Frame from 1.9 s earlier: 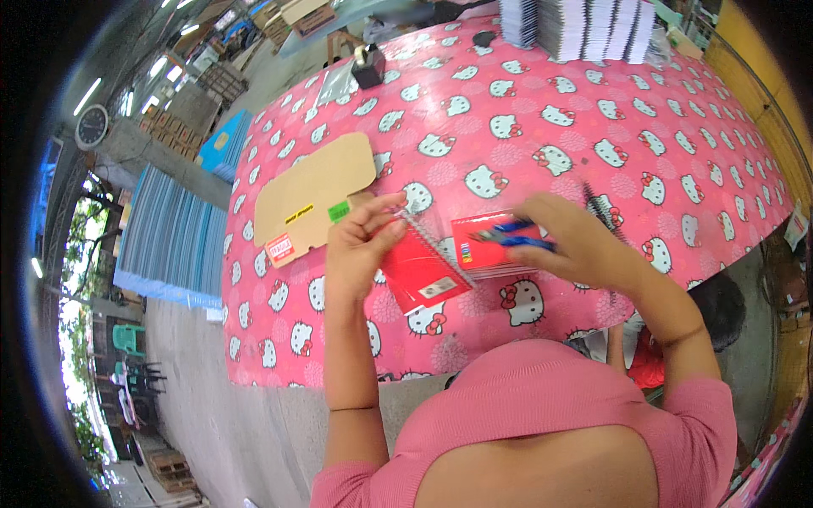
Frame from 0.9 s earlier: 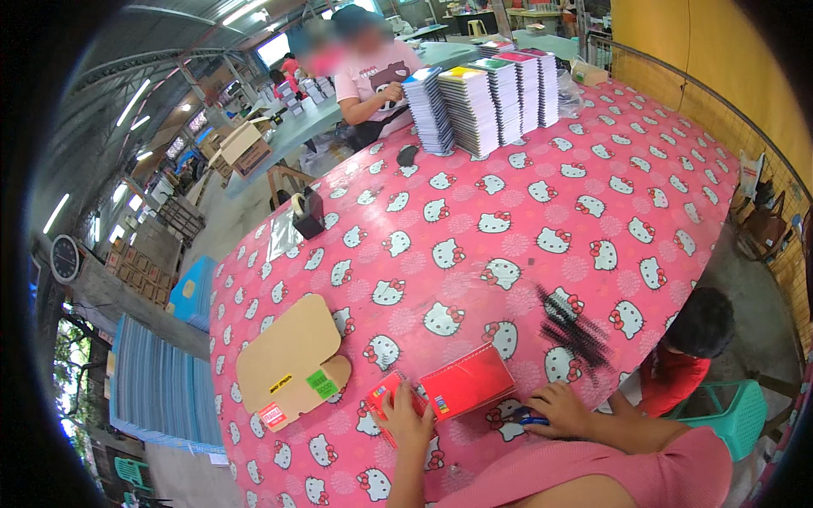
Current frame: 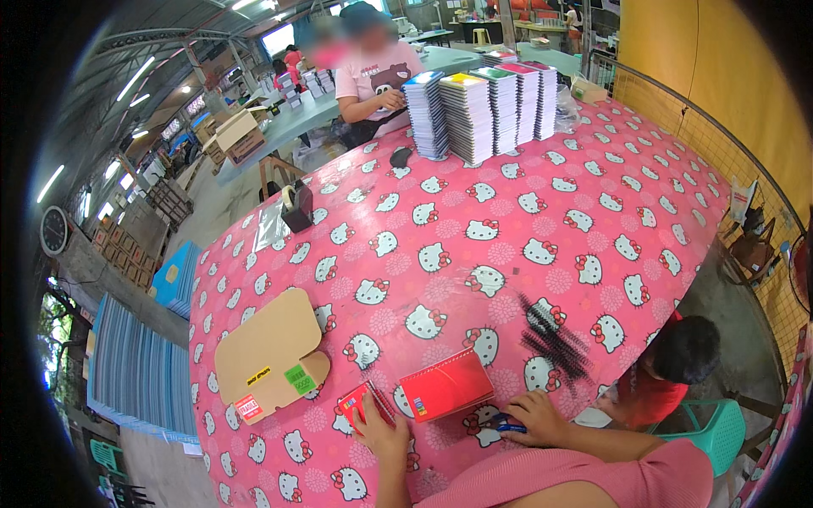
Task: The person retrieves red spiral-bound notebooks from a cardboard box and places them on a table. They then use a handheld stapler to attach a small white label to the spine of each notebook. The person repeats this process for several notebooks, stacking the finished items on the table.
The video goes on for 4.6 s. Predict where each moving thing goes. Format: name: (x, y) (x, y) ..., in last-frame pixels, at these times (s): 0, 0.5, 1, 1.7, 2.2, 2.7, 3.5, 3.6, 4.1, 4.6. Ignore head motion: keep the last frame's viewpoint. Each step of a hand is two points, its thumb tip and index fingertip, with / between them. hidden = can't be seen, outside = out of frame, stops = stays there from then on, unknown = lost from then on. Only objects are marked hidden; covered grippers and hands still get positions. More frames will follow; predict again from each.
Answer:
left hand: (400, 417)/(367, 394) (388, 389)/(365, 378) (388, 382)/(372, 374) (381, 392)/(386, 383) (392, 393)/(413, 383) (400, 391)/(420, 382) (400, 401)/(415, 391) stops
right hand: (505, 435)/(505, 410) (505, 435)/(506, 410) (506, 437)/(507, 413) (508, 442)/(504, 415) (496, 365)/(479, 368) (487, 357)/(469, 364) (488, 369)/(466, 374) (489, 370)/(469, 374) (499, 367)/(476, 374) (498, 372)/(477, 374)

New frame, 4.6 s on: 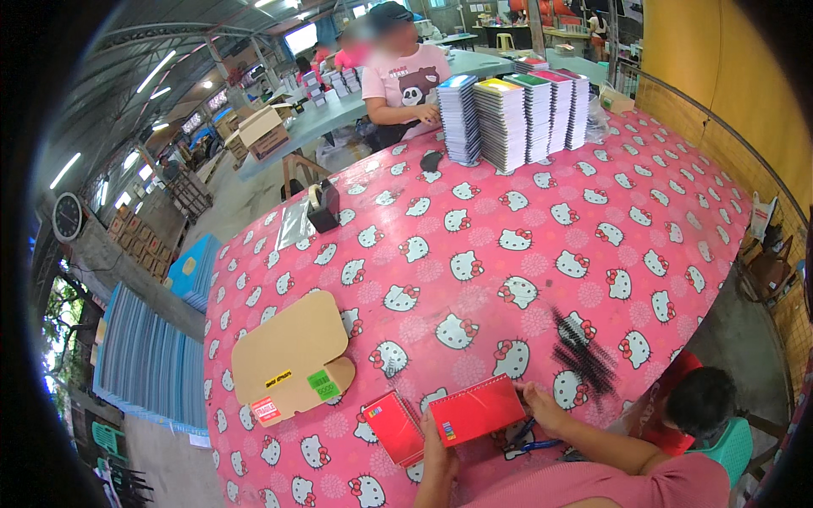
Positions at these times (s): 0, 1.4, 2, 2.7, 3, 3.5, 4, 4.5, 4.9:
red hole-punched notebook: (476, 410) (474, 403) (468, 406) (467, 405) (466, 408) (466, 414) stops
black spiral binding coil: hidden hidden hidden (564, 324) (599, 320) (611, 261) (615, 291) (623, 305) (655, 286)
left hand: (432, 409)/(444, 405) (454, 427)/(413, 401) (486, 401)/(480, 395) (488, 400)/(482, 393) (490, 406)/(482, 399) (494, 411)/(485, 406) stops
right hand: (528, 385)/(505, 385) (502, 401)/(508, 384) (522, 388)/(524, 355) (567, 320)/(570, 317) (559, 332)/(557, 320) (588, 275)/(599, 264) (599, 301)/(613, 295) (618, 307)/(626, 306) (641, 293)/(649, 285)

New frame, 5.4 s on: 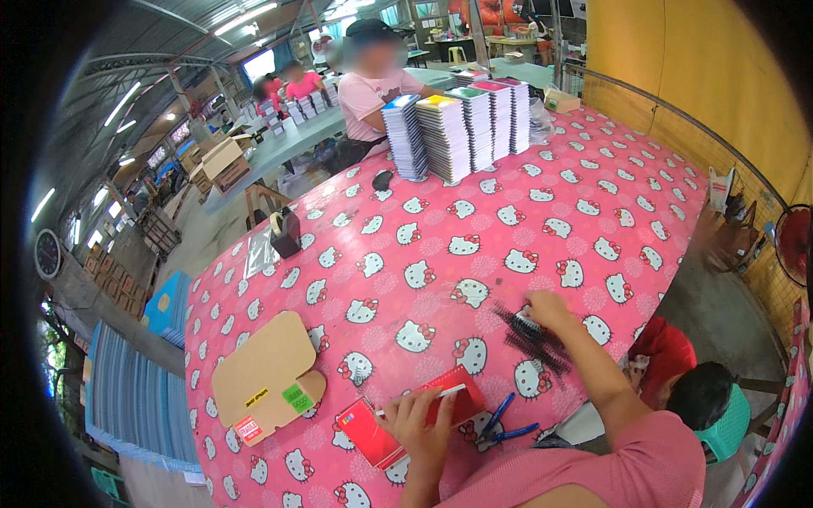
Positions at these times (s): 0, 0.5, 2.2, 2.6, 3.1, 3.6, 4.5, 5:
black spiral binding coil: (526, 309) (497, 334) (477, 380) (480, 373) (473, 382) (470, 383) (461, 389) (460, 387)
right hand: (522, 309)/(528, 305) (478, 342)/(479, 332) (469, 384)/(459, 377) (466, 377)/(462, 370) (467, 393)/(461, 384) (459, 393)/(457, 375) (455, 392)/(456, 382) (458, 388)/(458, 374)

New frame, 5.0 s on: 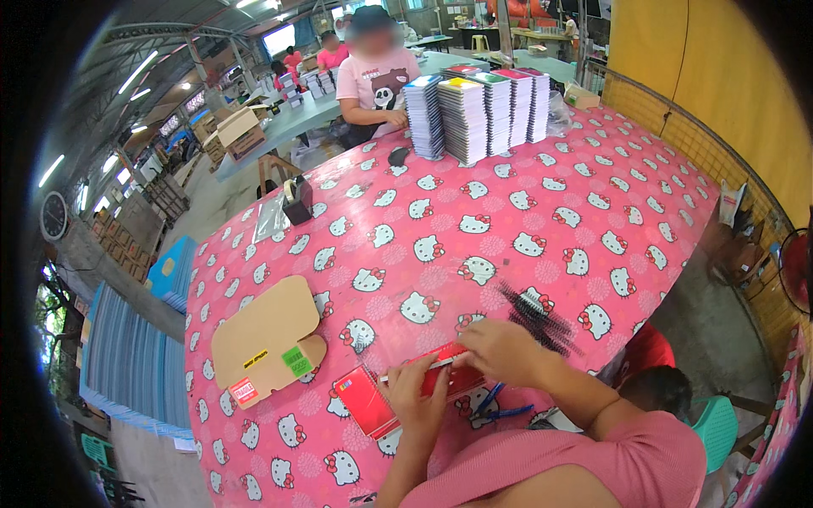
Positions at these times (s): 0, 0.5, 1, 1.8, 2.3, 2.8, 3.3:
black spiral binding coil: (465, 356) (449, 358) (440, 359) (421, 356) (423, 358) (416, 364) (419, 363)
left hand: (445, 372)/(434, 360) (444, 373)/(435, 356) (435, 371)/(422, 351) (414, 371)/(404, 356) (412, 375)/(401, 358) (408, 375)/(400, 360) (409, 379)/(402, 367)
right hand: (463, 357)/(465, 343) (462, 378)/(463, 364) (450, 379)/(455, 359) (433, 379)/(440, 356) (429, 377)/(429, 349) (424, 366)/(419, 358) (423, 376)/(419, 359)

